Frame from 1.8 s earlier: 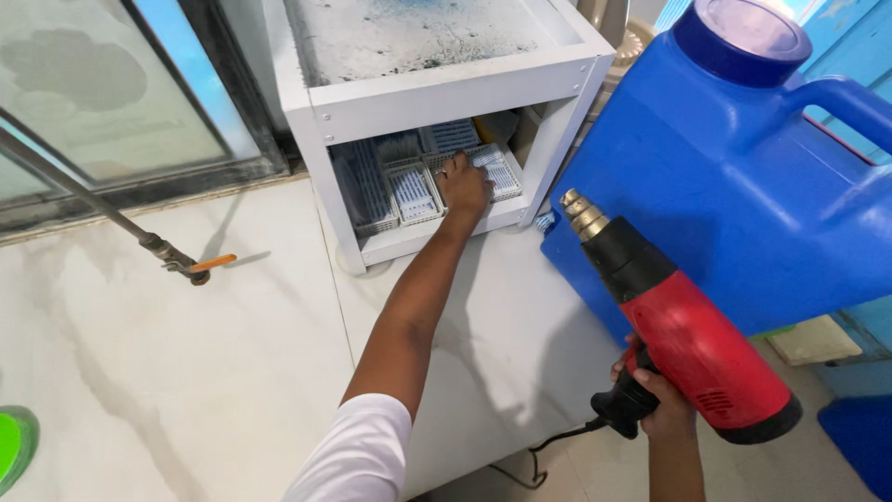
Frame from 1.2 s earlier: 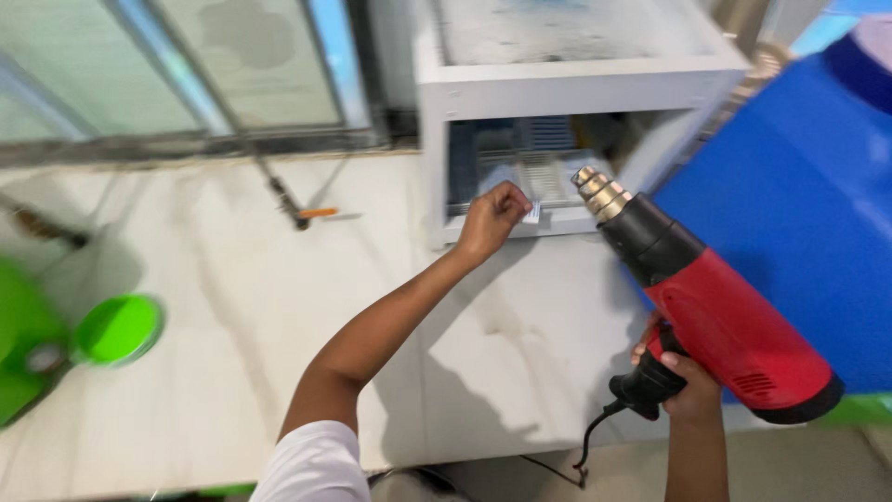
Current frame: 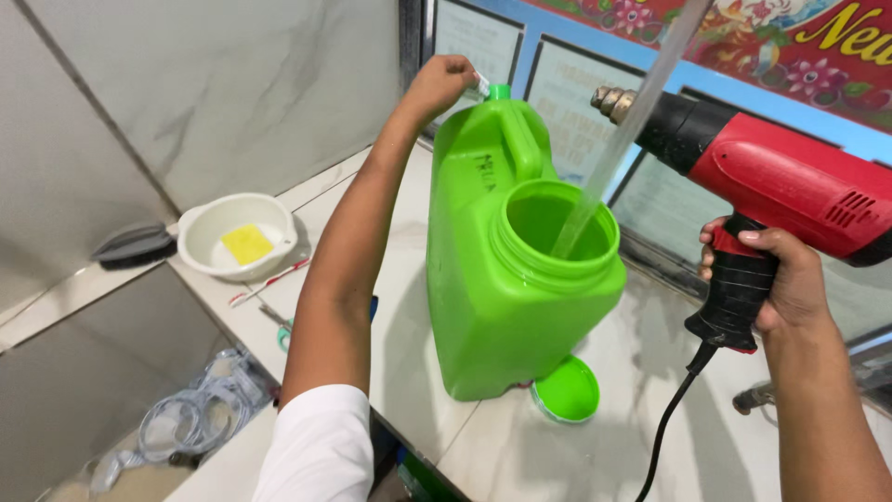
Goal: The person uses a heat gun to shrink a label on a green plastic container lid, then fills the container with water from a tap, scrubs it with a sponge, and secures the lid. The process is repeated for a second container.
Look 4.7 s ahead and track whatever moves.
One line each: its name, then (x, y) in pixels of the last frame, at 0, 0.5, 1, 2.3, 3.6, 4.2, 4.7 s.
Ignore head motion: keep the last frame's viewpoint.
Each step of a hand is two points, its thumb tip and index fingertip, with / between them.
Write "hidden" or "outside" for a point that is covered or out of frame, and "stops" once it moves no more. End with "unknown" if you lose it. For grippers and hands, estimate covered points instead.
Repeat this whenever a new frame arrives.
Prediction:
red and black heat gun: (760, 174) (759, 163) (723, 130) (694, 95) hidden hidden hidden
small printed shrink seal: (481, 82) (515, 101) (521, 103) (513, 97) hidden hidden hidden
left hand: (482, 69)/(480, 76) (529, 91)/(529, 89) (525, 104)/(515, 81) (470, 36)/(471, 44) (733, 455)/(752, 439) outside outside
right hand: (756, 240)/(723, 234) (749, 223)/(716, 215) (711, 192)/(690, 182) (690, 148)/(675, 147) unknown

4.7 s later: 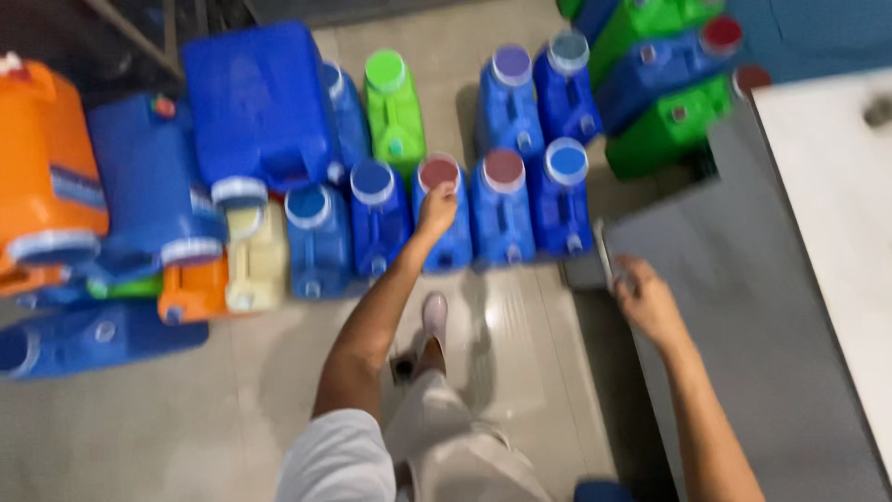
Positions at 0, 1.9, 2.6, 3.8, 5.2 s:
green plastic jug: (394, 119) hidden outside outside outside
plain green screw lid: (386, 68) hidden outside outside outside
right hand: (620, 280)/(620, 256) outside outside outside outside

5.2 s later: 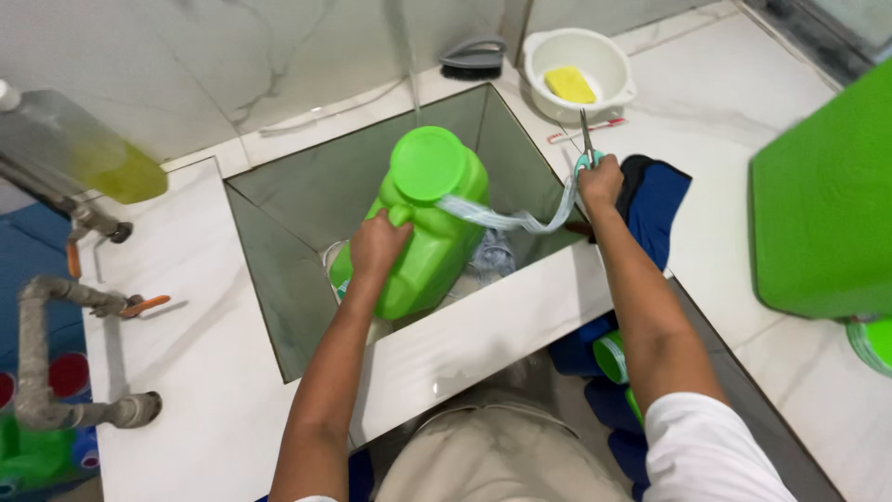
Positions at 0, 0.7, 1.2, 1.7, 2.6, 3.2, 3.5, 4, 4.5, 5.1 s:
green plastic jug: (418, 234) (389, 222) (388, 225) (394, 224) (388, 230) (392, 229) (373, 248) (415, 254) (425, 230) (428, 229)
plain green screw lid: (428, 162) (305, 180) (309, 189) (317, 182) (310, 199) (314, 165) (284, 193) (430, 183) (445, 141) (464, 145)
teal-handled scissors: (588, 151) (481, 234) (495, 192) (488, 186) (479, 185) (534, 166) (595, 181) stops
yellow sponge: (569, 85) (569, 85) (569, 85) (569, 85) (569, 85) (569, 85) (569, 85) (569, 86) (454, 125) hidden
small printed shrink seal: hidden (436, 214) (450, 211) (457, 214) (471, 222) hidden hidden hidden hidden hidden
left hand: (410, 224)/(386, 215) (374, 171)/(372, 171) (380, 178)/(381, 178) (385, 174)/(385, 172) (369, 166)/(374, 169) (371, 185)/(374, 188) (335, 236)/(337, 240) (410, 251)/(388, 225) (441, 204)/(418, 203) (441, 215)/(415, 217)
right hand: (584, 162)/(595, 162) (493, 222)/(489, 264) (472, 203)/(481, 197) (463, 201)/(466, 194) (464, 211)/(466, 198) (522, 193)/(535, 174) (590, 202)/(587, 193) (539, 117)/(543, 103) (445, 160)/(437, 142) (411, 170)/(411, 165)

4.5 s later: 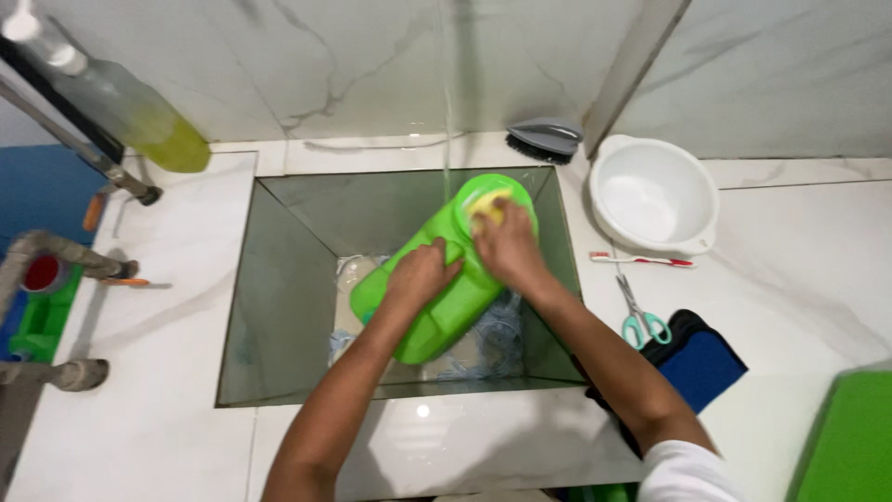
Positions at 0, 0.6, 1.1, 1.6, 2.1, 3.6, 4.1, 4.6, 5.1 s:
green plastic jug: (439, 286) (441, 287) (399, 272) (383, 291) (380, 297) (400, 295) (382, 295) (392, 289) (413, 272)
plain green screw lid: (493, 204) (510, 215) (357, 203) (324, 219) (321, 227) (353, 353) (302, 354) (340, 346) (357, 314)
yellow sponge: (488, 208) hidden hidden (415, 226) (441, 226) (386, 210) (475, 246) (441, 251) (637, 204)
left hand: (464, 266)/(443, 255) (459, 278)/(435, 269) (367, 255)/(349, 266) (332, 269)/(315, 272) (327, 277)/(317, 286) (390, 269)/(377, 243) (359, 269)/(347, 248) (366, 250)/(349, 241) (413, 229)/(400, 213)
right hand: (486, 223)/(485, 202) (451, 218)/(455, 212) (377, 307)/(371, 294) (421, 258)/(418, 241) (437, 231)/(437, 223) (388, 199)/(398, 208) (458, 246)/(456, 239) (451, 239)/(450, 225) (484, 162)/(482, 156)

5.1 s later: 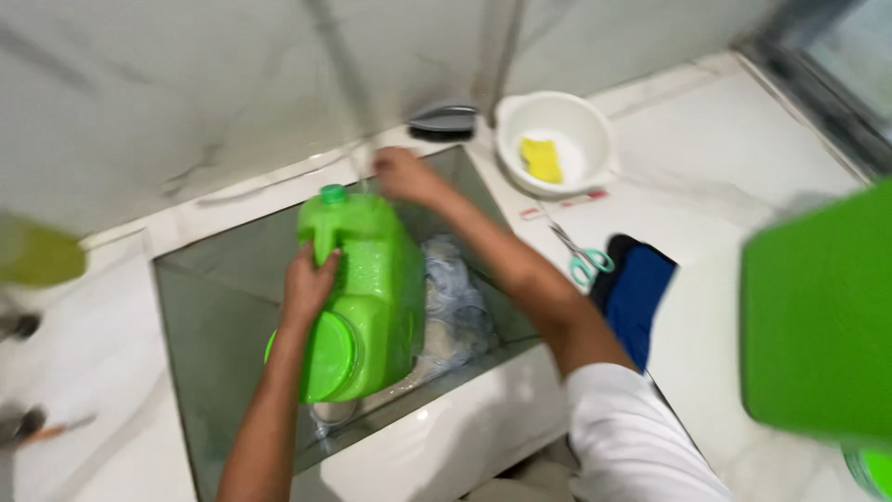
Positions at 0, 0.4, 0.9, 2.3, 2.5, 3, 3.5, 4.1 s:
green plastic jug: (355, 293) (377, 291) (371, 289) (383, 287) (389, 284) (377, 290) (428, 335) (428, 335)
plain green screw lid: (315, 357) (305, 307) (412, 293) (439, 213) (440, 215) (427, 240) (356, 184) (393, 169)
left hand: (339, 251)/(320, 240) (390, 230)/(370, 196) (372, 218)/(355, 199) (393, 247)/(385, 234) (391, 246)/(390, 237) (374, 257)/(370, 243) (437, 276)/(423, 275) (369, 151)/(370, 147)
right hand: (385, 162)/(380, 157) (348, 175)/(352, 182) (360, 165)/(356, 176) (416, 229)/(413, 210) (420, 221)/(420, 208) (431, 244)/(398, 197) (381, 166)/(373, 145) (443, 135)/(417, 137)

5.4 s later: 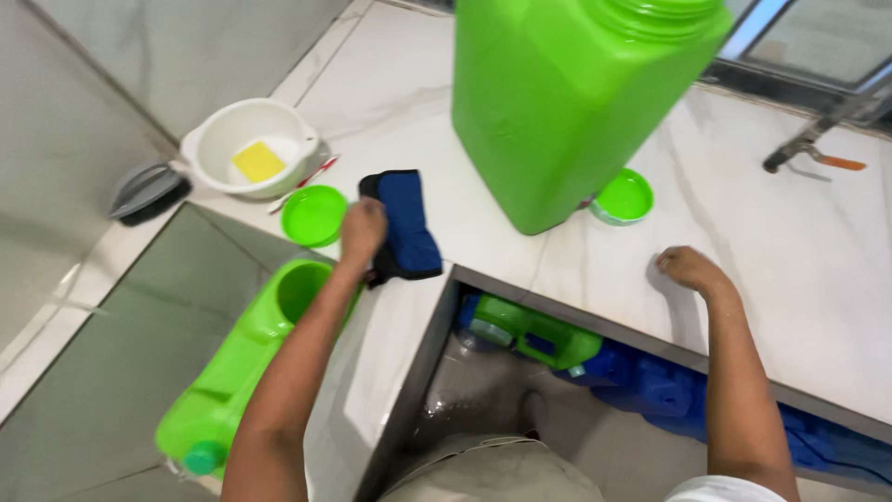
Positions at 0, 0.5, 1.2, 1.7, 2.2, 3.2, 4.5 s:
green lid with printed seal band: (622, 195) (616, 199) (524, 263) (391, 187) outside outside outside
left hand: (383, 197)/(382, 198) (580, 196)/(586, 200) (503, 234)/(513, 241) (351, 181)/(373, 165) outside outside outside
right hand: (641, 255)/(636, 261) (646, 160)/(630, 164) (587, 87)/(579, 63) (555, 87)/(556, 66) (550, 96)/(545, 58) (550, 104)/(552, 65) (560, 112)/(565, 66)

